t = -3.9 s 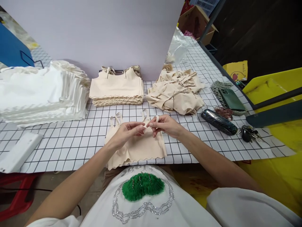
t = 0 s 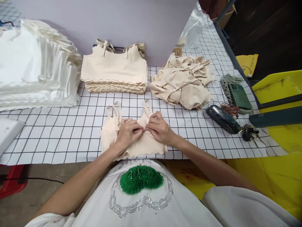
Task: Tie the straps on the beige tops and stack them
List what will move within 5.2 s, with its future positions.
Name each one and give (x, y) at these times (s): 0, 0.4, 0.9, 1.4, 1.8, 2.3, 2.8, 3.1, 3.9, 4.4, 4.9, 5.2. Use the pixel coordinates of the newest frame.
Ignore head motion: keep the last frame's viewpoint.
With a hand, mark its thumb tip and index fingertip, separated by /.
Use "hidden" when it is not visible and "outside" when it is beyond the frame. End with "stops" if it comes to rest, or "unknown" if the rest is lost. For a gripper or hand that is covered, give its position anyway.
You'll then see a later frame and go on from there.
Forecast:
beige strappy top: (136, 142) (137, 141) (138, 140) (136, 138) (134, 140) (136, 138) (135, 138) (135, 138) (134, 134) (131, 136) (135, 135) (135, 136)
left hand: (143, 128)/(143, 132) (144, 131)/(143, 133) (139, 129)/(141, 120) (112, 137)/(110, 127) (115, 138)/(112, 134) (115, 146)/(116, 143) (111, 105)/(115, 101) (111, 103)/(115, 103) (112, 104)/(112, 99) (116, 127)/(117, 121) (114, 151)/(118, 140) (106, 142)/(109, 140)
right hand: (147, 126)/(147, 132) (149, 114)/(153, 118) (146, 105)/(141, 99) (160, 129)/(158, 122) (157, 124)/(158, 126) (161, 133)/(158, 134) (127, 159)/(117, 144) (128, 159)/(118, 144) (132, 146)/(124, 134) (140, 144)/(132, 129) (153, 146)/(150, 135) (159, 138)/(158, 135)

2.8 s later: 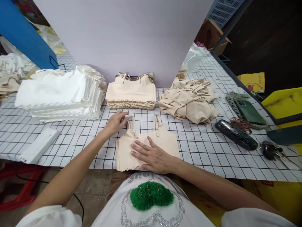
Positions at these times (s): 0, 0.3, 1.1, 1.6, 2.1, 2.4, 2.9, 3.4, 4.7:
left hand: (127, 119)/(130, 115) (126, 117)/(130, 117) (128, 117)/(127, 114) (130, 137)/(131, 132) (127, 160)/(132, 149) (121, 150)/(124, 148) (123, 136)/(122, 135) (126, 151)/(127, 135) (187, 113)/(178, 114)
right hand: (139, 168)/(130, 153) (141, 168)/(131, 153) (144, 155)/(137, 144) (150, 155)/(144, 140) (164, 158)/(160, 146) (169, 150)/(168, 147) (171, 133)/(171, 136) (172, 151)/(170, 136) (229, 53)/(205, 52)

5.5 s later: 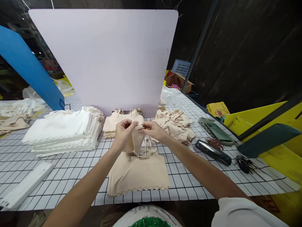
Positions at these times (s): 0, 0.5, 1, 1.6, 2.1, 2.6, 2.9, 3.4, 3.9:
beige strappy top: (134, 137) (138, 133) (142, 132) (136, 126) (131, 127) (144, 122) (139, 115) (137, 155) (138, 172)
left hand: (139, 122)/(134, 126) (124, 118)/(117, 122) (129, 118)/(126, 121) (113, 116)/(107, 123) (98, 106)/(96, 114) (89, 110)/(98, 113) (113, 114)/(110, 111) (116, 161)/(118, 164) (115, 177)/(118, 173)
right hand: (138, 130)/(139, 129) (145, 130)/(151, 128) (146, 121)/(151, 120) (169, 107)/(166, 112) (169, 119)/(170, 116) unknown

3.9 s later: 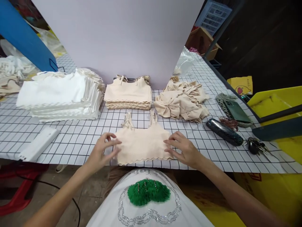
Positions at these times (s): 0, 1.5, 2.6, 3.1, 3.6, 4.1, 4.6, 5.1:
left hand: (118, 147)/(122, 143) (119, 113)/(122, 110) (102, 100)/(106, 100) (119, 105)/(116, 95) (128, 113)/(127, 98) (127, 114)/(129, 118) (129, 119)/(132, 123) (134, 139)/(130, 137)
right hand: (164, 148)/(162, 145) (131, 161)/(121, 144) (131, 160)/(122, 144) (131, 147)/(124, 134) (127, 109)/(126, 110) (130, 115)/(123, 112) (127, 119)/(128, 121) (135, 129)/(134, 130)

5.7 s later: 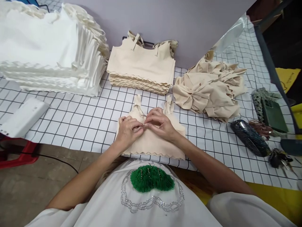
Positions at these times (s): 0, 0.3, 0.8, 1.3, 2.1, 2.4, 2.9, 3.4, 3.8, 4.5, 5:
beige strappy top: (151, 139) (151, 139) (150, 139) (150, 140) (153, 139) (151, 138) (151, 140) (155, 141) (160, 146) (164, 149) (161, 148)
left hand: (143, 127)/(144, 129) (143, 127)/(144, 130) (143, 127)/(144, 130) (145, 127)/(144, 131) (144, 130)/(143, 133) (138, 126)/(134, 126) (166, 102)/(164, 104) (180, 100)/(170, 101) (179, 110)/(174, 114) (195, 118)/(190, 127) (191, 121)/(189, 123)
right hand: (144, 124)/(145, 126) (144, 124)/(144, 126) (144, 124)/(144, 126) (146, 124)/(146, 127) (131, 98)/(138, 105) (150, 98)/(146, 95) (178, 120)/(174, 121) (188, 115)/(181, 115) (189, 98)/(178, 110) (196, 121)/(187, 128) (180, 133)/(182, 135)

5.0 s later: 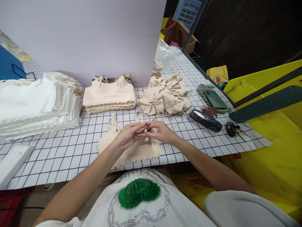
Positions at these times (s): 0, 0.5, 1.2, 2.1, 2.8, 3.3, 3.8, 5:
left hand: (146, 122)/(148, 123) (146, 131)/(145, 132) (139, 131)/(137, 132) (138, 136)/(136, 141) (139, 137)/(136, 141) (139, 136)/(138, 139) (138, 136)/(137, 139) (103, 143)/(102, 143)
right hand: (143, 132)/(147, 134) (145, 124)/(148, 121) (140, 128)/(140, 130) (136, 135)/(137, 137) (137, 134)/(138, 137) (140, 132)/(142, 136) (136, 118)/(143, 121) (155, 134)/(156, 134)

